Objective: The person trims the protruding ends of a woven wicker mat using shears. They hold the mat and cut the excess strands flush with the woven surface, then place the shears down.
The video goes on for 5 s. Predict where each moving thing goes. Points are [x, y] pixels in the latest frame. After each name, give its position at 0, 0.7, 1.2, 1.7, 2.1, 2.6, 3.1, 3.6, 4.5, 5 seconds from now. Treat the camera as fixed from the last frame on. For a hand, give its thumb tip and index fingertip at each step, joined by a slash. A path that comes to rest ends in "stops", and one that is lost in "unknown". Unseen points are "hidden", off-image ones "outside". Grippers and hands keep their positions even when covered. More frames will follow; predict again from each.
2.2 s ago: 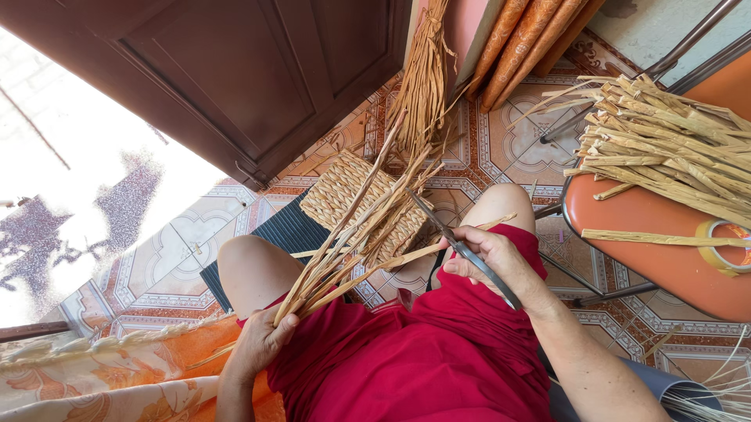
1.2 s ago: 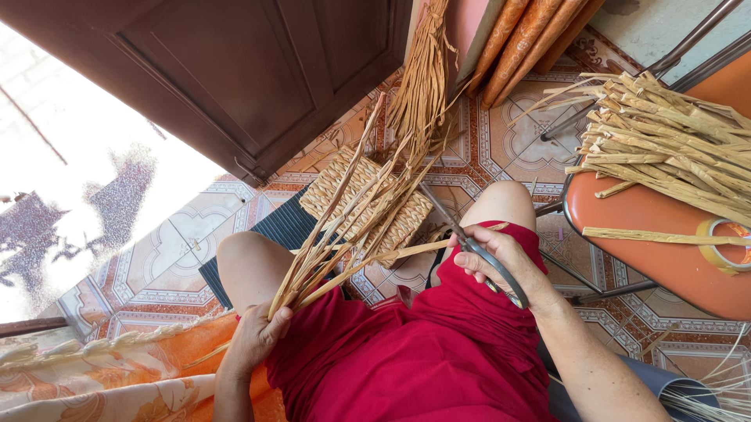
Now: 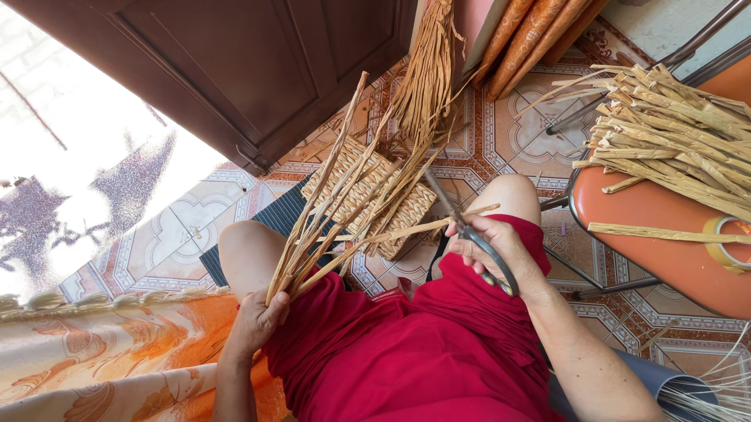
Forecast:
dark-handled metal shears: [466, 230] [429, 228] [439, 226] [495, 195] [460, 198] [421, 230] [493, 212] [733, 158] [673, 154] [465, 118]
small bunch of dried reed strands: [315, 237] [326, 239] [320, 231] [287, 207] [244, 91] [317, 118] [509, 89] outside hidden hidden
left hand: [285, 290]/[280, 312] [293, 292]/[287, 311] [293, 281]/[285, 307] [273, 265]/[281, 289] [289, 147]/[302, 144] [360, 140]/[368, 135] [425, 200]/[402, 149] [306, 235]/[305, 223] [220, 277]/[212, 279] [238, 179]/[234, 174]
right hand: [452, 248]/[450, 235] [411, 239]/[411, 234] [423, 238]/[423, 235] [474, 204]/[474, 186] [443, 216]/[440, 188] [390, 243]/[402, 181] [462, 194]/[478, 172] outside [702, 132]/[688, 121] [445, 128]/[454, 114]

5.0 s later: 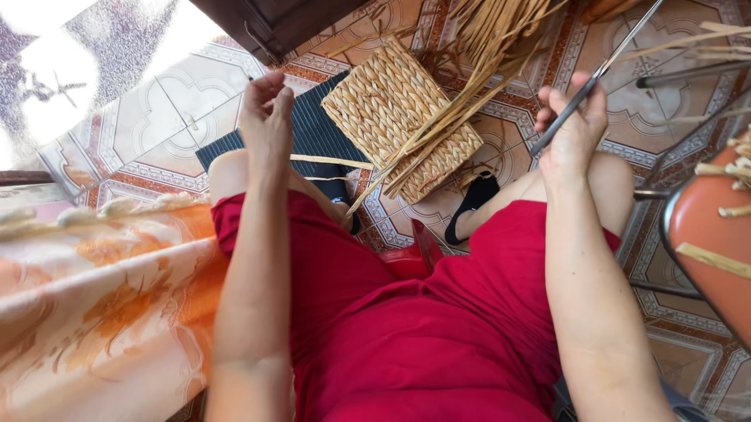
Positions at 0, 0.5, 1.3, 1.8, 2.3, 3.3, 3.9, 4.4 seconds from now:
dark-handled metal shears: [590, 84] [541, 71] [552, 85] [551, 79] [558, 93] [608, 92] [609, 91] [591, 96]
bunch of long dried reed strands: [440, 127] [440, 127] [440, 127] [440, 127] [440, 127] [469, 120] [452, 53] [401, 41]
thin loose reed strands: [329, 159] [329, 159] [289, 135] [301, 120] [334, 117] hidden hidden hidden
left hand: [285, 90]/[281, 81] [328, 168]/[312, 172] [323, 154]/[318, 156] [321, 154]/[311, 133] [322, 154]/[323, 158] [473, 140]/[449, 111] [443, 91]/[443, 83] [432, 80]/[428, 78]
right hand: [557, 90]/[576, 74] [523, 82]/[529, 68] [537, 100]/[541, 84] [534, 97]/[537, 79] [540, 107]/[545, 91] [588, 99]/[592, 84] [589, 99]/[591, 84] [574, 97]/[577, 84]

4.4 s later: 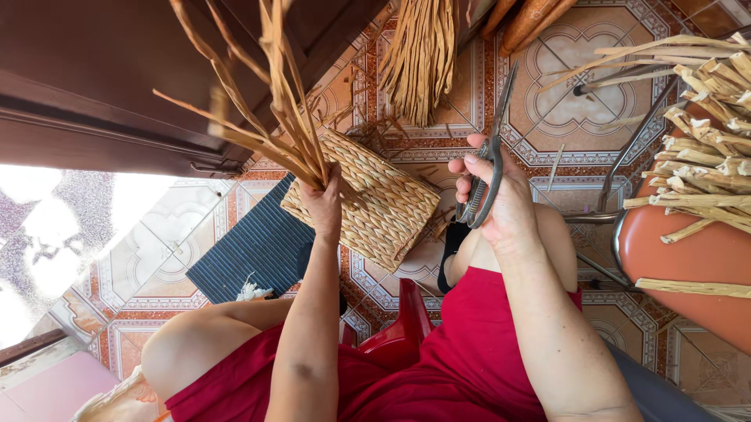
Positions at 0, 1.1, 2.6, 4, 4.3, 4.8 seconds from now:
dark-handled metal shears: [490, 150] [448, 220] [457, 324] [502, 336] [539, 337] [439, 375]
bunch of long dried reed strands: [293, 135] [282, 234] [412, 339] [348, 379] [298, 374] [279, 385]
left hand: [336, 166]/[331, 166] [344, 272]/[348, 245] [407, 394]/[396, 385] [355, 409]/[373, 377] [300, 414]/[316, 384] outside/[300, 412]
right hand: [472, 159]/[473, 139] [421, 252]/[426, 218] [428, 335]/[416, 290] [470, 368]/[461, 299] [500, 356]/[501, 298] [410, 412]/[412, 339]

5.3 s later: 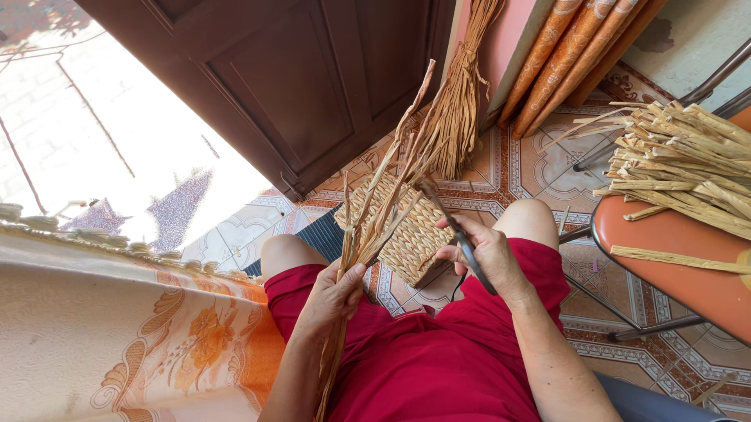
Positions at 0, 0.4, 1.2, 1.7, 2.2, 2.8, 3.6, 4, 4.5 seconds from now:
dark-handled metal shears: [459, 234] [497, 219] [509, 219] [452, 252] [461, 249] [465, 251] [508, 215] [489, 222] [495, 218]
bunch of long dried reed strands: [358, 246] [374, 252] [382, 262] [376, 265] [382, 268] [370, 266] [337, 259] [341, 264] [350, 264]
left hand: [361, 264]/[367, 269] [372, 271]/[378, 277] [380, 283]/[389, 274] [376, 281]/[373, 260] [383, 282]/[385, 265] [360, 283]/[364, 300] [330, 274]/[355, 268] [332, 284]/[359, 279] [339, 288]/[359, 288]
right hand: [440, 253]/[438, 222] [468, 242]/[476, 194] [480, 237]/[487, 208] [436, 283]/[446, 244] [440, 271]/[442, 235] [443, 276]/[445, 234] [486, 223]/[486, 205] [478, 229]/[469, 211] [476, 227]/[475, 214]

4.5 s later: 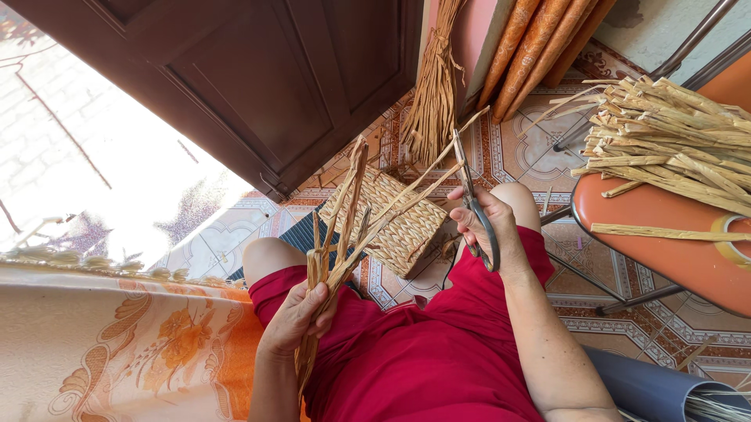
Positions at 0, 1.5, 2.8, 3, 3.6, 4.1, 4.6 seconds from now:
dark-handled metal shears: [472, 202] [436, 217] [469, 198] [436, 211] [422, 257] [605, 188] outside
bunch of long dried reed strands: [331, 260] [335, 263] [326, 246] [322, 212] [407, 146] [586, 173] outside
left hand: [321, 285]/[341, 284] [324, 285]/[340, 297] [326, 256]/[351, 261] [335, 224]/[348, 220] [431, 209]/[397, 156] [476, 266]/[476, 222] [431, 269]/[432, 244]
right hand: [453, 212]/[452, 199] [416, 235]/[419, 212] [451, 205]/[450, 195] [441, 206]/[418, 207] [384, 249]/[386, 212] [568, 182]/[571, 150] outside

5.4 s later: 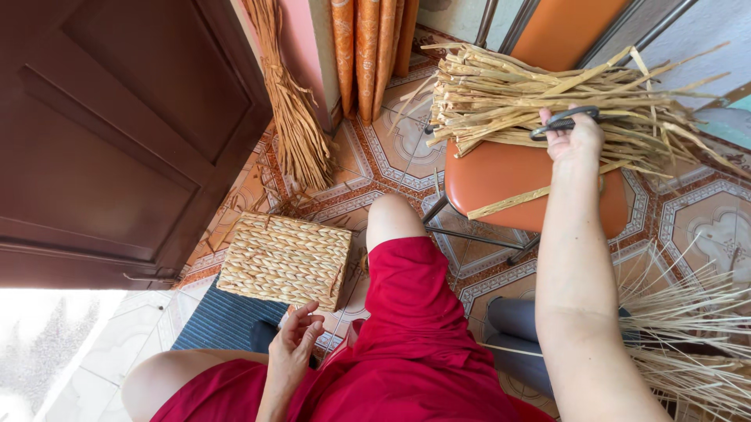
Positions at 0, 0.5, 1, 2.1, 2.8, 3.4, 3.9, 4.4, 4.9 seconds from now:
dark-handled metal shears: [577, 120] [597, 148] [537, 136] [342, 136] [351, 140] [354, 136] [367, 149] [327, 247] [269, 276]
large tied bundle of brown reeds: [291, 108] [291, 108] [291, 108] [291, 108] [291, 63] [290, 79] [195, 180] [225, 262] [244, 270]
left hand: [319, 324]/[315, 305] [313, 325]/[311, 309] [301, 329]/[299, 313] [261, 293]/[263, 283] [293, 55]/[265, 45] [281, 46]/[268, 47] [160, 193]/[159, 179] [186, 297]/[199, 281] [226, 319]/[228, 295]
right hand: [579, 104]/[572, 105] [575, 150]/[588, 145] [517, 142]/[534, 131] [329, 144]/[330, 136] [342, 130]/[341, 131] [345, 133]/[346, 130] [358, 146]/[358, 146] [318, 268]/[315, 235] [271, 304]/[266, 269]

